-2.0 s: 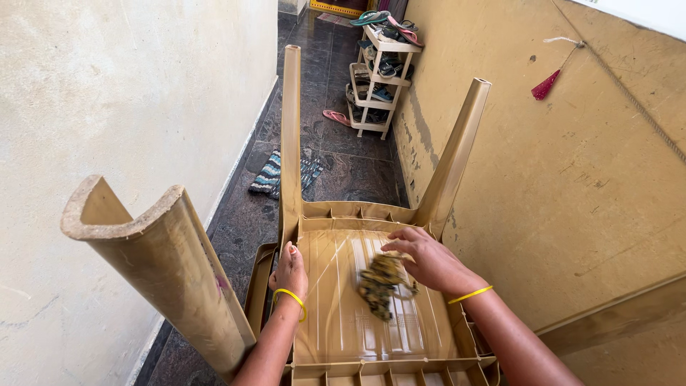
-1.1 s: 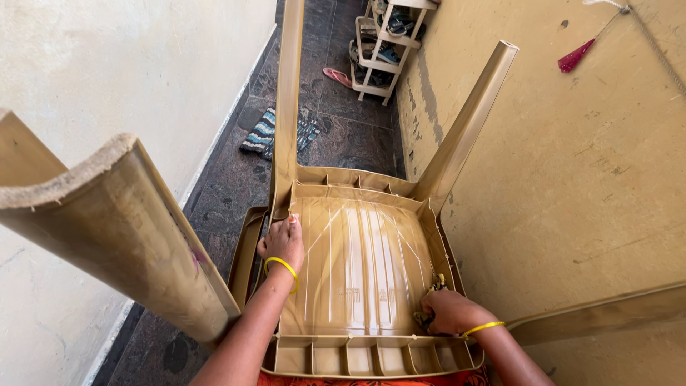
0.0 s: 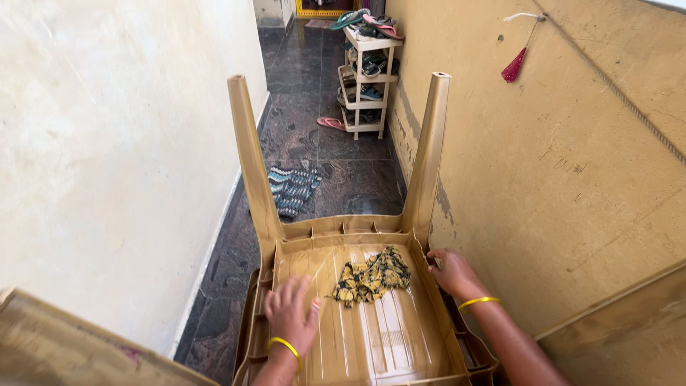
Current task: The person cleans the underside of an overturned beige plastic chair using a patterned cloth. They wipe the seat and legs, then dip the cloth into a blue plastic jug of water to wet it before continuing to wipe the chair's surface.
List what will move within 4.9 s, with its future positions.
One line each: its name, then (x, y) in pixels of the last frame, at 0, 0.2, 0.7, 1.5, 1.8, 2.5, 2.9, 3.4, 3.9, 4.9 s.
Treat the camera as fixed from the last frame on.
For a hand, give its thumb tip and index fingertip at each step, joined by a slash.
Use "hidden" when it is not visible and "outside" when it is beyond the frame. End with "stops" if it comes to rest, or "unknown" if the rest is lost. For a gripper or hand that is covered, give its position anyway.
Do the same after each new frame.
yellow and black patterned cloth: (371, 277) (384, 272) (404, 258) (430, 146) (432, 86) (408, 84) (441, 99) (438, 85) (387, 71) (232, 70)
left hand: (316, 300)/(306, 274) (371, 320)/(368, 289) (390, 262)/(396, 250) (429, 146)/(423, 131) (434, 82)/(427, 66) (404, 76)/(408, 59) (439, 84)/(443, 80) (429, 85)/(436, 64) (381, 76)/(379, 54) (238, 81)/(234, 66)
right hand: (431, 268)/(433, 255) (425, 268)/(426, 251) (437, 248)/(448, 228) (420, 263)/(430, 247) (417, 266)/(425, 246) (412, 274)/(414, 257) (409, 278)/(412, 262) (406, 282)/(406, 271) (397, 284)/(397, 269) (401, 288)/(398, 271)

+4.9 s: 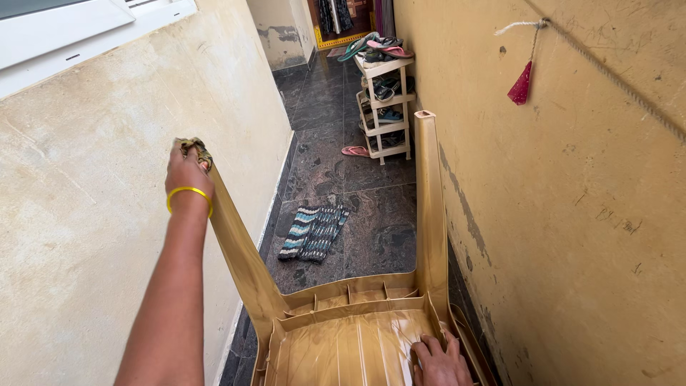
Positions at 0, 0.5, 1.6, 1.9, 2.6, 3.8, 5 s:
yellow and black patterned cloth: (195, 151) (206, 187) (229, 192) (259, 263) (247, 247) (271, 330) outside
left hand: (199, 163)/(194, 148) (209, 169)/(204, 166) (234, 212)/(233, 199) (275, 281)/(272, 273) (239, 247)/(245, 236) (270, 340)/(270, 333) outside

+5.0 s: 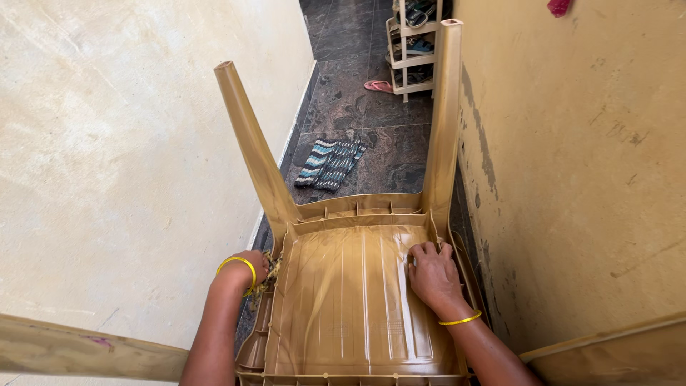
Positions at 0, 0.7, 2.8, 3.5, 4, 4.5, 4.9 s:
yellow and black patterned cloth: (267, 273) (308, 251) (376, 336) (376, 336) (393, 319) (365, 257) (290, 305)
blue plastic jug: hidden hidden outside (302, 294) (336, 286) stops
left hand: (260, 273)/(262, 271) (310, 266)/(307, 248) (284, 274)/(285, 259) (247, 270)/(258, 257) (247, 275)/(249, 258) stops
right hand: (412, 268)/(413, 253) (412, 267)/(411, 252) outside (298, 335)/(298, 327) (394, 334)/(401, 295) (379, 268)/(384, 258) (304, 290)/(294, 285)

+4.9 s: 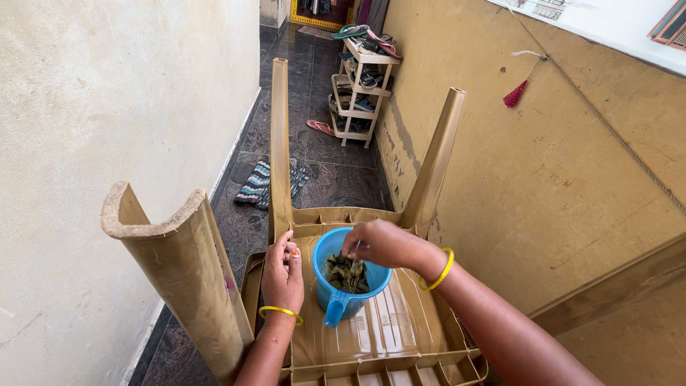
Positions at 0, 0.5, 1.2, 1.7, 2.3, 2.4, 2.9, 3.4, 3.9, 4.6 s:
yellow and black patterned cloth: (347, 272) (348, 292) (354, 278) (359, 266) (370, 259) (372, 258) (383, 250) (381, 235) (359, 236) (375, 232)
left hand: (297, 249)/(291, 231) (296, 247)/(289, 231) (296, 250)/(288, 233) (305, 249)/(300, 235) (322, 256)/(318, 238) (323, 257)/(319, 238) (348, 252)/(335, 224) (366, 250)/(352, 206) (351, 245)/(342, 202) (376, 256)/(365, 209)
right hand: (358, 260)/(347, 256) (355, 294)/(347, 297) (353, 310)/(347, 304) (371, 254)/(363, 251) (348, 279)/(343, 277) (354, 280)/(346, 279) (391, 230)/(387, 227) (413, 225)/(411, 207) (355, 268)/(365, 211) (375, 241)/(377, 216)

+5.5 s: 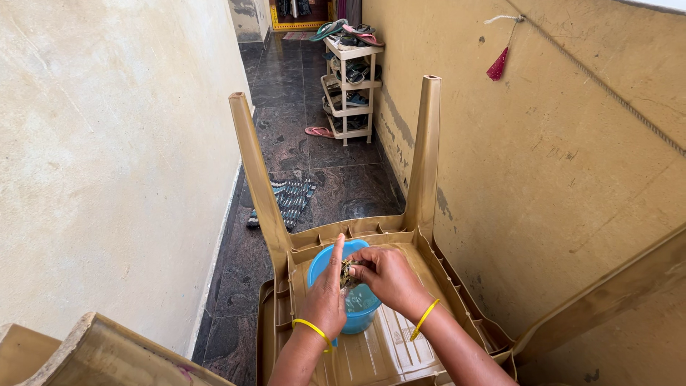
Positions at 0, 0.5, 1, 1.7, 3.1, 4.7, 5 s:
yellow and black patterned cloth: (347, 274) (345, 270) (348, 279) (348, 282) (290, 266) (303, 288) (317, 288)
blue plastic jug: (346, 287) (346, 287) (346, 287) (346, 287) (342, 302) outside outside
left hand: (344, 292)/(338, 236) (353, 282)/(348, 250) (349, 288)/(346, 264) (358, 289)/(363, 279) (285, 281)/(289, 268) (305, 296)/(299, 287) (323, 299)/(315, 281)
right hand: (353, 271)/(352, 263) (349, 277)/(349, 247) (345, 256)/(363, 266) (345, 269)/(363, 262) (338, 274)/(341, 265) outside outside

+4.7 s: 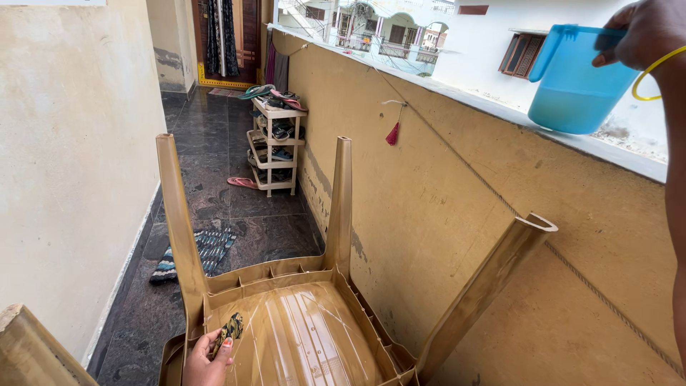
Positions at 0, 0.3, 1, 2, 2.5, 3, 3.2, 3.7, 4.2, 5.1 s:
yellow and black patterned cloth: (228, 332) (245, 328) (289, 354) (294, 346) (299, 342) (281, 331) (274, 317) (305, 344) (340, 314) (315, 382)
blue plastic jug: (581, 80) (561, 103) hidden hidden hidden hidden hidden hidden hidden hidden
left hand: (230, 341)/(225, 332) (250, 339)/(242, 322) (285, 368)/(286, 344) (281, 344)/(286, 352) (297, 359)/(294, 354) (258, 335)/(259, 332) (241, 329)/(242, 316) (236, 335)/(231, 316) (225, 344)/(217, 331) (213, 332)/(209, 324)
right hand: (590, 60)/(604, 34) (534, 105)/(542, 83) (306, 340)/(300, 342) (312, 347)/(309, 337) (312, 341)/(314, 330) (339, 305)/(341, 307) (363, 282)/(366, 282) (325, 341)/(314, 337) (350, 307)/(342, 302) (338, 379)/outside

